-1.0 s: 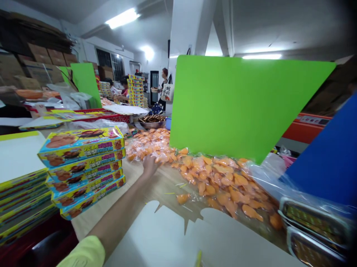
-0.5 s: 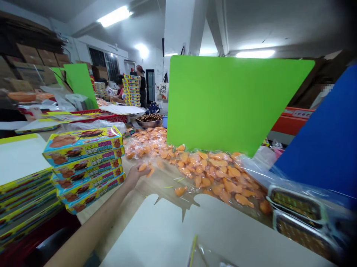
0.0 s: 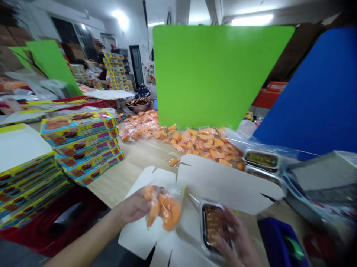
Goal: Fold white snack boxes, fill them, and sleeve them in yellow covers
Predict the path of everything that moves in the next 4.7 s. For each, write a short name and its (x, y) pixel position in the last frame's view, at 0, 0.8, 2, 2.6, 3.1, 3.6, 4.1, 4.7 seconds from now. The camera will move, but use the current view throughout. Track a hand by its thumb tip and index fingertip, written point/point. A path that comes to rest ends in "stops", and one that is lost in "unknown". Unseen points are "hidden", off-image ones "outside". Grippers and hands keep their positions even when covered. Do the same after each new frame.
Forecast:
clear bag of orange toy food: (163, 207) (196, 218) (200, 227) hidden hidden hidden hidden hidden
yellow printed snack box with white interior: (209, 211) (209, 211) (208, 232) (205, 235) (206, 237) (199, 208) stops
left hand: (153, 209)/(160, 196) (186, 194)/(183, 193) (187, 204)/(192, 190) (176, 237)/(193, 218) (173, 242)/(191, 220) (177, 195)/(179, 193) (177, 196)/(180, 194) (170, 178)/(167, 181)

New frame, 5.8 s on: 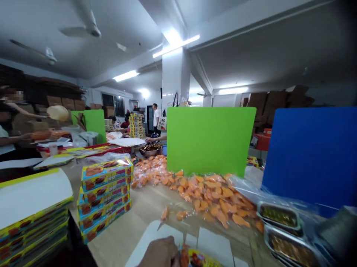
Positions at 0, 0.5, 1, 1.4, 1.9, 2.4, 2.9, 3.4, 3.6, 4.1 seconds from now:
yellow printed snack box with white interior: (200, 260) outside outside outside outside outside outside outside outside outside

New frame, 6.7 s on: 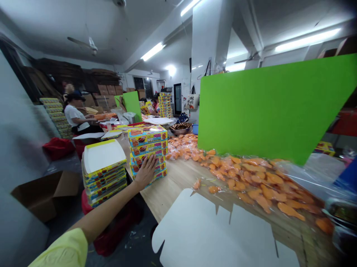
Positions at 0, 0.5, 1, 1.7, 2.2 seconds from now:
white die-cut box blank with yellow printed back: (218, 237) (218, 237) (218, 237) (215, 254) (231, 246)
left hand: (157, 172)/(159, 161) (163, 176)/(172, 172) (155, 173)/(164, 170) (183, 206)/(179, 198) (176, 184)/(175, 179)

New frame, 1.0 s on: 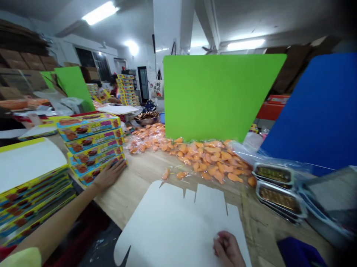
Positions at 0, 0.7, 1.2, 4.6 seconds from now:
white die-cut box blank with yellow printed back: (184, 230) (180, 243) (192, 242) outside
left hand: (116, 173)/(128, 167) (150, 201)/(147, 193) (138, 183)/(138, 177) (201, 204)/(201, 195)
right hand: (216, 236)/(218, 235) (215, 236)/(218, 235) (248, 242)/(250, 230) (296, 265)/(294, 259)

